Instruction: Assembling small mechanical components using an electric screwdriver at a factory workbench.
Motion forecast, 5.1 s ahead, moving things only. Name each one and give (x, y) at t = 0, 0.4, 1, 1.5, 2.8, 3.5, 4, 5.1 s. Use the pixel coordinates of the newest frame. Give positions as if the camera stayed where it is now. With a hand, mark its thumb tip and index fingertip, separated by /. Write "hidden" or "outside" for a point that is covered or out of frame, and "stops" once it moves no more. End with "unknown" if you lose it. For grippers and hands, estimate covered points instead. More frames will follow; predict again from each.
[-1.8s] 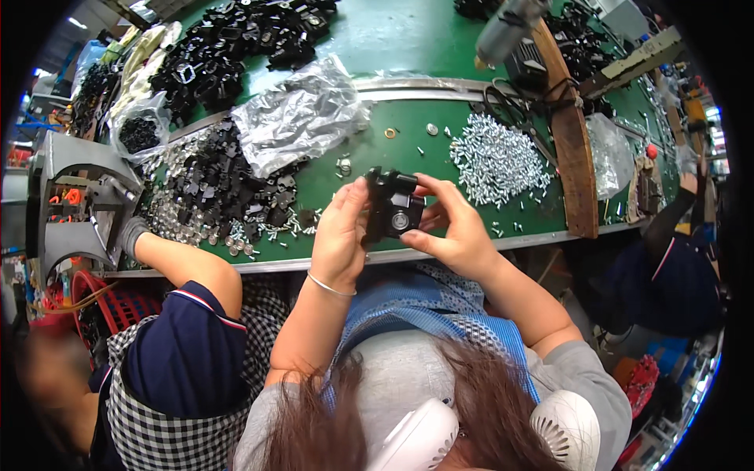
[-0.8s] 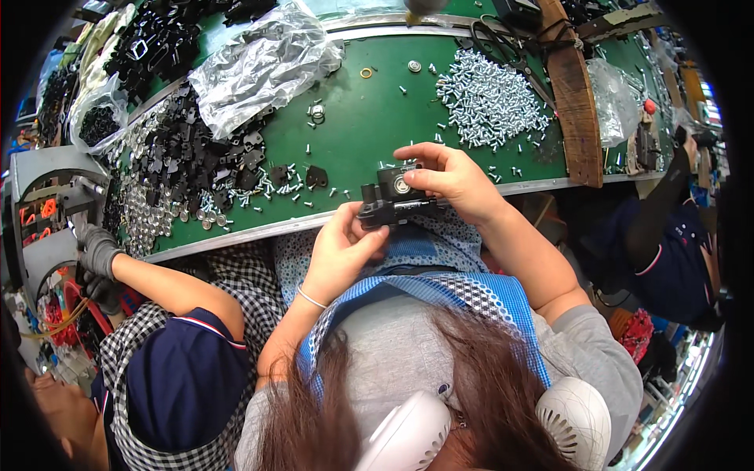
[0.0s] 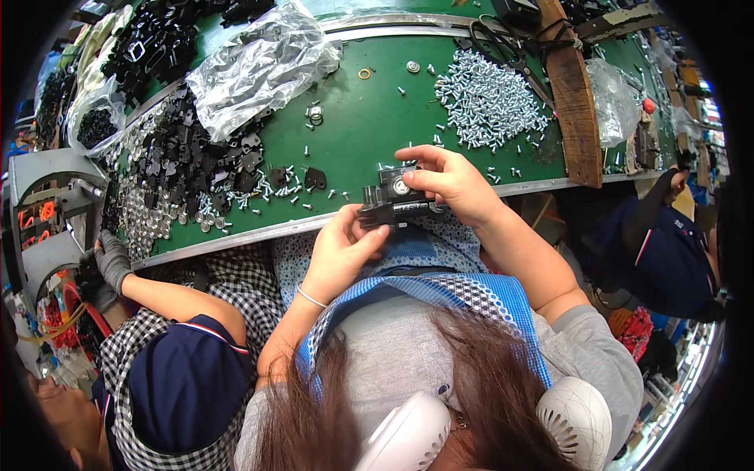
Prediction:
crumpled clear plastic bag: (263, 69) (263, 69) (263, 69) (263, 69) (263, 69) (267, 57) (281, 55) (281, 55)
left hand: (386, 228)/(375, 212) (384, 232)/(374, 214) (382, 235)/(372, 217) (380, 229)/(372, 211) (242, 120)/(223, 113) (250, 121)/(213, 102) (261, 123)/(247, 115) outside
right hand: (404, 176)/(394, 159) (403, 179)/(395, 154) (403, 180)/(395, 155) (406, 172)/(392, 155) (374, 102)/(369, 80) (308, 12)/(321, 1) (441, 96)/(439, 85) (390, 155)/(376, 139)

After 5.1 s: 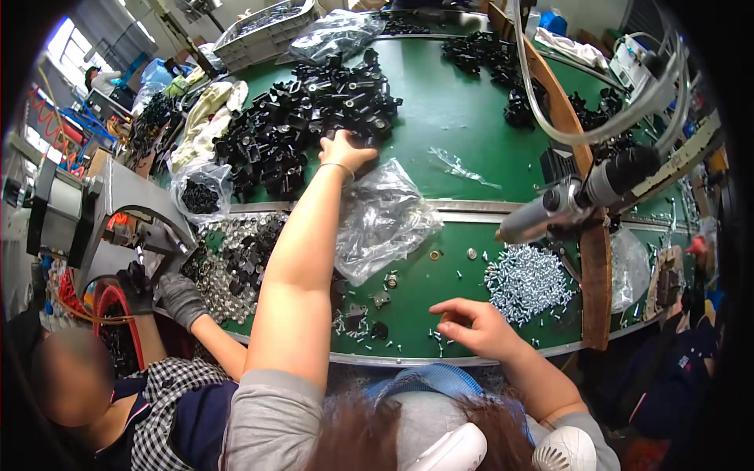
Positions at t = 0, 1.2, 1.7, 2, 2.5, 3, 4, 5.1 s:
black latch assembly: (357, 138) (440, 309) (440, 309) (445, 309) (444, 308) (447, 304) (446, 307) (441, 298)
small flat metal plate: hidden (357, 306) (405, 303) (427, 304) (436, 303) (438, 301) (444, 303) (437, 295)
left hand: (374, 153)/(349, 139) (362, 310)/(351, 296) (411, 310)/(400, 293) (432, 315)/(425, 297) (448, 308)/(442, 291) (445, 306)/(437, 293) (450, 307)/(441, 292) (440, 301)/(438, 286)
right hand: (440, 328)/(433, 312) (476, 302)/(486, 283) (492, 301)/(493, 292) (487, 307)/(490, 303) (490, 302)/(495, 299) (470, 300)/(467, 297) (467, 304)/(464, 302) (445, 291)/(447, 285)

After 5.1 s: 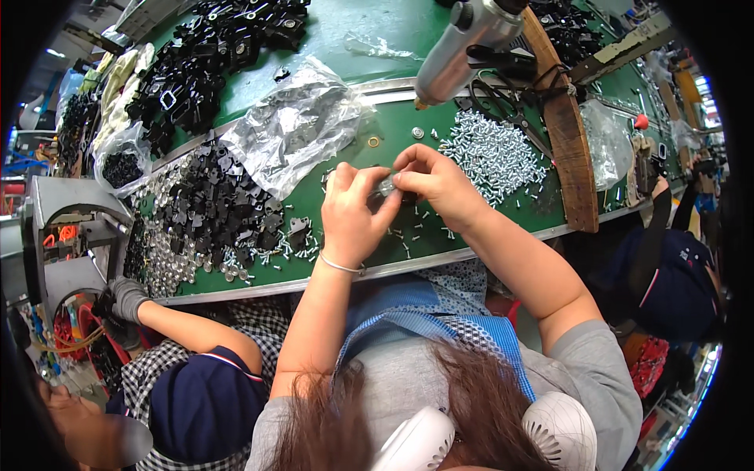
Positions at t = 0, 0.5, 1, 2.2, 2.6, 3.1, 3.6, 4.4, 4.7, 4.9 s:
silver electric screwdriver: (459, 49) (459, 49) (459, 49) (437, 76) (427, 81) (431, 88) (533, 71) outside stops
black latch assembly: (391, 191) (393, 193) (396, 193) (399, 195) (398, 195) (399, 196) (394, 120) hidden hidden hidden
left hand: (390, 194)/(382, 177) (395, 193)/(385, 177) (396, 194)/(387, 179) (396, 195)/(387, 180) (395, 195)/(385, 179) (397, 194)/(387, 177) (379, 91)/(369, 85) (277, 29)/(247, 18) (285, 37)/(259, 40) (280, 36)/(267, 37)
right hand: (392, 179)/(393, 174) (395, 182)/(394, 177) (425, 124)/(432, 104) (386, 111)/(389, 68) (375, 125)/(374, 81) (384, 142)/(376, 101) (469, 83)/(480, 41) (441, 143)/(442, 122) (411, 172)/(407, 158) (404, 175)/(400, 156)

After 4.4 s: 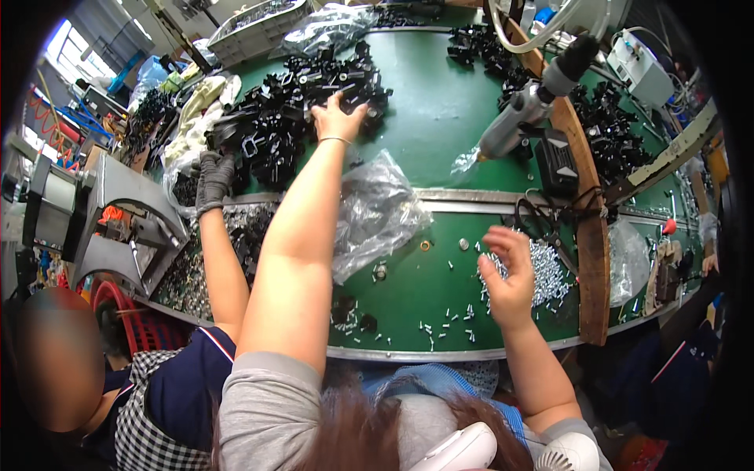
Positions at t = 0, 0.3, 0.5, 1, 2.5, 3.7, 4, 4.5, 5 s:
black latch assembly: hidden (367, 131) (369, 139) (429, 298) (430, 308) (422, 303) stops
small flat metal plate: hidden hidden hidden hidden (424, 279) (414, 296) stops
left hand: (361, 111)/(336, 91) (367, 120)/(343, 115) (366, 128)/(355, 123) (419, 309)/(436, 288) (424, 292)/(423, 273) (419, 301)/(411, 283) stops
right hand: (481, 260)/(486, 241) (452, 279)/(452, 267) (446, 282)/(447, 265) (433, 308)/(432, 271) (432, 275)/(425, 261) (476, 311)/(483, 309) (469, 301)/(473, 300) (429, 292)/(435, 296) (431, 292)/(434, 297)

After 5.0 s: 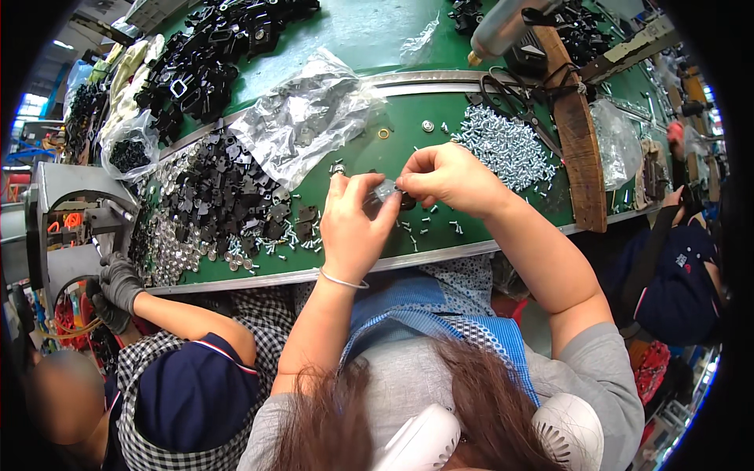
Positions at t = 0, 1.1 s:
right hand: (399, 182)/(405, 189) (391, 173)/(395, 173)

